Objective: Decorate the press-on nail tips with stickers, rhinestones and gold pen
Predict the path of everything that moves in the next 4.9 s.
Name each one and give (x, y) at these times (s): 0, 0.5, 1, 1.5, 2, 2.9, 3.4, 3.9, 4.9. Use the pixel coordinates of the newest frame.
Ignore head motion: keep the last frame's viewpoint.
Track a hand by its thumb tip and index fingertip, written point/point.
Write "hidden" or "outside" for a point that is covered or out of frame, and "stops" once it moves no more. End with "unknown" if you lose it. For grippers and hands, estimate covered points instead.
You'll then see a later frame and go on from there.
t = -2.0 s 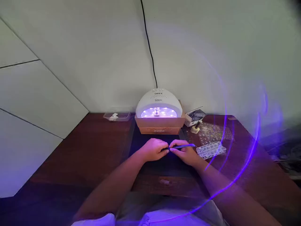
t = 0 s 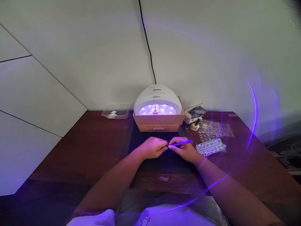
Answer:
blue tweezers: (180, 144) (180, 143) (180, 143) (180, 143) (180, 143) (181, 141) (181, 141) (182, 141) (183, 138)
left hand: (167, 149)/(163, 151) (166, 150)/(163, 150) (166, 149)/(163, 150) (166, 148)/(163, 149) (166, 148)/(163, 149) (167, 145)/(164, 146) (164, 145)/(165, 145) (164, 144)/(166, 144) (163, 142)/(167, 142)
right hand: (168, 146)/(169, 148) (169, 146)/(169, 148) (170, 144)/(170, 147) (170, 144)/(170, 147) (170, 144)/(170, 147) (171, 142)/(170, 145) (172, 142)/(170, 144) (173, 142)/(171, 143) (175, 139)/(173, 139)

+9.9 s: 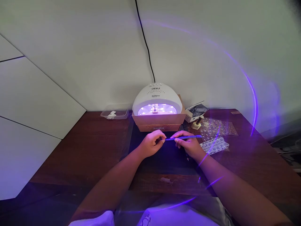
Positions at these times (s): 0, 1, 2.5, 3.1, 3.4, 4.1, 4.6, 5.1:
blue tweezers: (184, 137) (185, 142) (186, 144) (188, 143) (187, 142) (188, 141) (187, 139) (186, 138)
left hand: (164, 140)/(165, 141) (163, 139)/(164, 139) (167, 143)/(166, 145) (168, 146)/(168, 148) (169, 146)/(169, 147) (169, 144)/(167, 148) stops

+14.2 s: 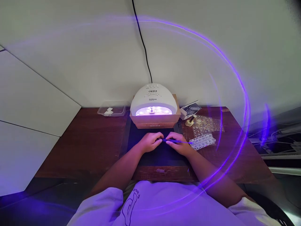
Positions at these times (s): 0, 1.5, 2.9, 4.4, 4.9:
blue tweezers: (177, 141) (177, 143) (178, 142) (258, 163) (257, 161)
holder strip with press-on nail tips: (152, 110) (152, 110) (152, 110) (149, 111) (146, 114)
left hand: (162, 141)/(163, 140) (161, 137)/(163, 139) (162, 143)/(163, 141) (154, 111)/(144, 111) (146, 119)/(141, 120)
right hand: (166, 142)/(166, 142) (167, 143)/(167, 144) (167, 142)/(167, 143) (234, 148)/(235, 150) unknown

